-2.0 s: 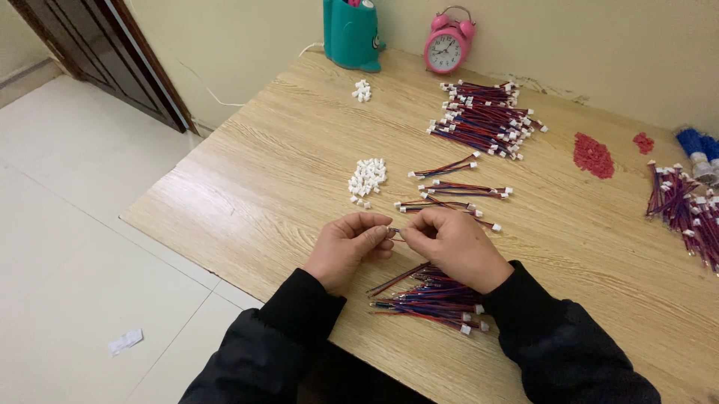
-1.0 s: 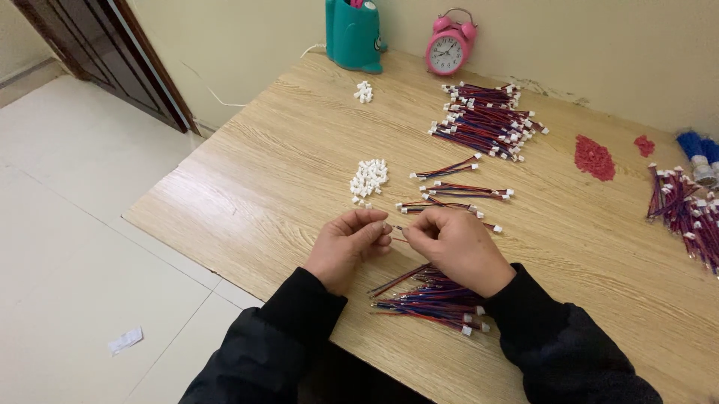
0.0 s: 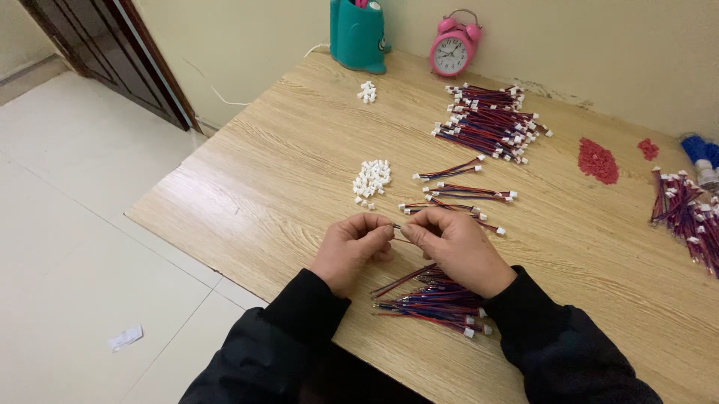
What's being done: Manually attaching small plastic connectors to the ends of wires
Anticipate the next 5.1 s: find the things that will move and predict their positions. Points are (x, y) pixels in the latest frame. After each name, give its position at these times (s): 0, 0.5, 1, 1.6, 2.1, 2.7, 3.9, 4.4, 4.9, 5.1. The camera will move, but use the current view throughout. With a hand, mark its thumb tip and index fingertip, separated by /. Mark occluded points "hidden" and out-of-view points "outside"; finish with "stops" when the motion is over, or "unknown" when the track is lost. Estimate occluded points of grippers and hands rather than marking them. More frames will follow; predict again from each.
left hand: (393, 230)/(390, 227) (393, 228)/(392, 229) (383, 223)/(391, 219) (382, 228)/(389, 220) (383, 229)/(390, 222) (385, 230)/(391, 222) (389, 233)/(393, 226) (379, 223)/(384, 216) stops

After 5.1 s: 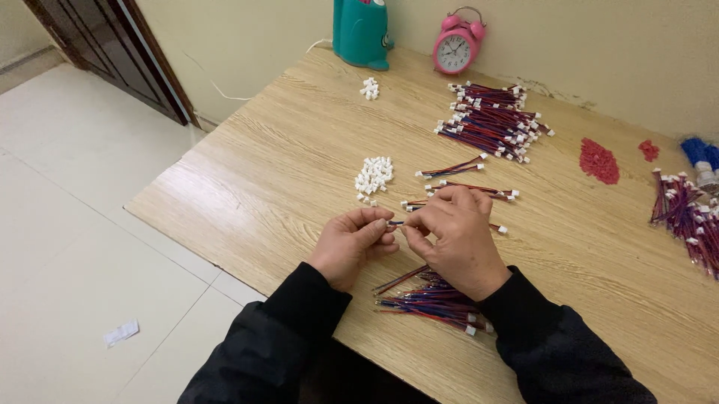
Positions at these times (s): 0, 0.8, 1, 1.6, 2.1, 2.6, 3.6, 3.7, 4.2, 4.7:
red and blue wire set: (402, 224) (407, 225) (408, 227) (446, 212) (460, 228) stops
small white plastic connector: (388, 223) (390, 223) (392, 225) (412, 209) stops
red and blue wire set: (401, 277) (401, 277) (401, 277) (401, 277) (401, 277) (432, 272) (432, 250) (428, 257) (447, 257) (441, 249)
left hand: (384, 223)/(389, 214) (386, 223)/(392, 216) (389, 225)/(393, 219) (391, 230)/(391, 208) (398, 232)/(399, 212) (410, 244)/(413, 220) (392, 239)/(392, 225) (421, 248)/(420, 224) (421, 248)/(426, 248) (398, 249)/(404, 239)
right hand: (407, 226)/(408, 228) (404, 224)/(408, 230) (400, 228)/(406, 231) (444, 216)/(441, 207) (455, 248)/(457, 247) (447, 259)/(448, 254) (454, 240)/(447, 227) (449, 243)/(442, 227) (440, 244)/(436, 234) (456, 238)/(449, 225)

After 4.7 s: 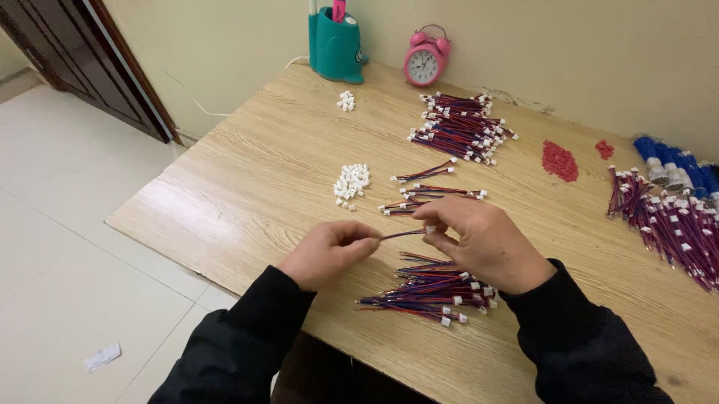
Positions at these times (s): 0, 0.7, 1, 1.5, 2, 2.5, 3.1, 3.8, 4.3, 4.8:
red and blue wire set: (400, 235) (411, 242) (410, 252) (397, 258) (409, 241) (403, 237) (391, 225) (385, 220) (383, 220) (366, 220)
left hand: (374, 247)/(380, 238) (408, 244)/(409, 246) (403, 253)/(404, 255) (404, 254)/(409, 253) (385, 250)/(389, 251) (383, 244)/(386, 246) (374, 227)/(377, 228) (376, 222)/(377, 224) (371, 218)/(371, 220) (369, 216)/(368, 221)
right hand: (425, 232)/(417, 220) (413, 243)/(399, 231) (415, 258)/(402, 245) (411, 256)/(402, 241) (433, 243)/(424, 224) (419, 238)/(416, 213) (405, 224)/(409, 233) (399, 218)/(397, 227) (395, 216)/(393, 221) (382, 226)/(382, 229)

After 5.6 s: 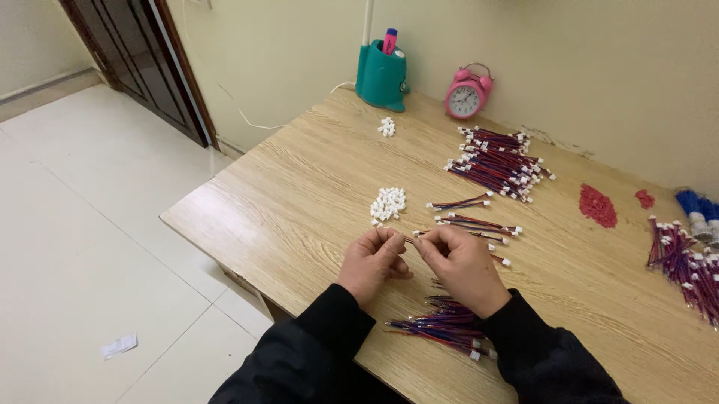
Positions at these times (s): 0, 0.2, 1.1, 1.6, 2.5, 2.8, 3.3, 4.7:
left hand: (403, 236)/(401, 240) (403, 238)/(402, 241) (403, 239)/(401, 240) (402, 239)/(401, 240) (399, 239)/(397, 242) (399, 240)/(399, 241) (407, 246)/(403, 242) (378, 230)/(382, 234)
right hand: (418, 242)/(417, 245) (421, 243)/(418, 248) (420, 243)/(418, 250) (419, 246)/(417, 248) (418, 246)/(414, 249) (420, 244)/(415, 245) (425, 248)/(418, 246) (453, 246)/(449, 249)

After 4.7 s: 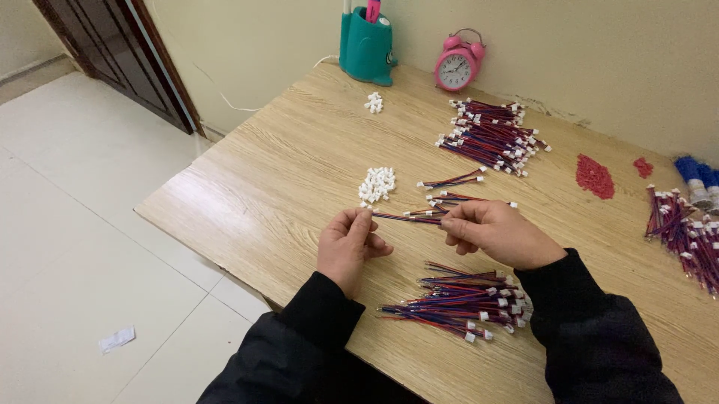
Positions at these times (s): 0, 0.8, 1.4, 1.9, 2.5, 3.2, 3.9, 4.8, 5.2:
red and blue wire set: (409, 219) (408, 217) (409, 219) (391, 223) (392, 223) (404, 222) (401, 231) stops
small white plastic connector: hidden hidden hidden hidden hidden (371, 212) (378, 225) (385, 229) (385, 225)
left hand: (366, 212)/(370, 216) (367, 212)/(372, 215) (365, 213)/(370, 216) (376, 216)/(380, 223) (375, 217)/(376, 220) (371, 218)/(370, 205) (381, 226)/(377, 223) (388, 229)/(384, 226) (382, 229)/(384, 224)
right hand: (444, 225)/(440, 228) (445, 229)/(444, 226) (448, 226)/(442, 225) (394, 224)/(392, 227) (393, 223)/(388, 213) (409, 220)/(409, 222) (403, 230)/(402, 233) (397, 236)/(397, 235) (402, 227)/(400, 229)

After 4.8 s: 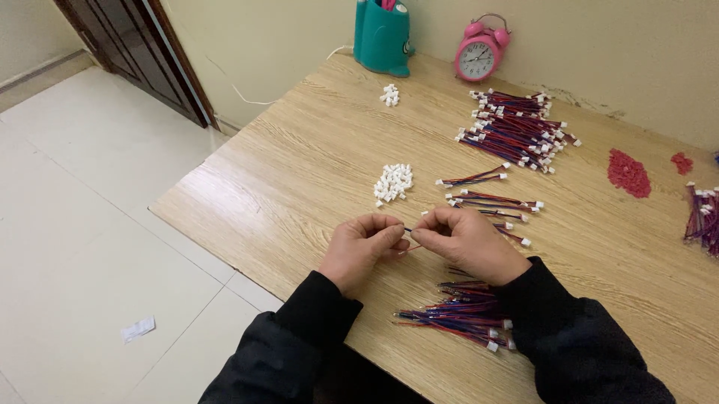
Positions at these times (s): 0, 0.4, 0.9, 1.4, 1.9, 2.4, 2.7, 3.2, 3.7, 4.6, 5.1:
right hand: (415, 237)/(415, 236) (420, 228)/(417, 230) (421, 232)/(421, 238) (418, 234)/(421, 241) (420, 234)/(423, 241) (424, 240)/(427, 246) (424, 239)/(427, 247) (424, 238)/(427, 245) (422, 241)/(428, 247) (420, 242)/(423, 247) (419, 237)/(421, 242)

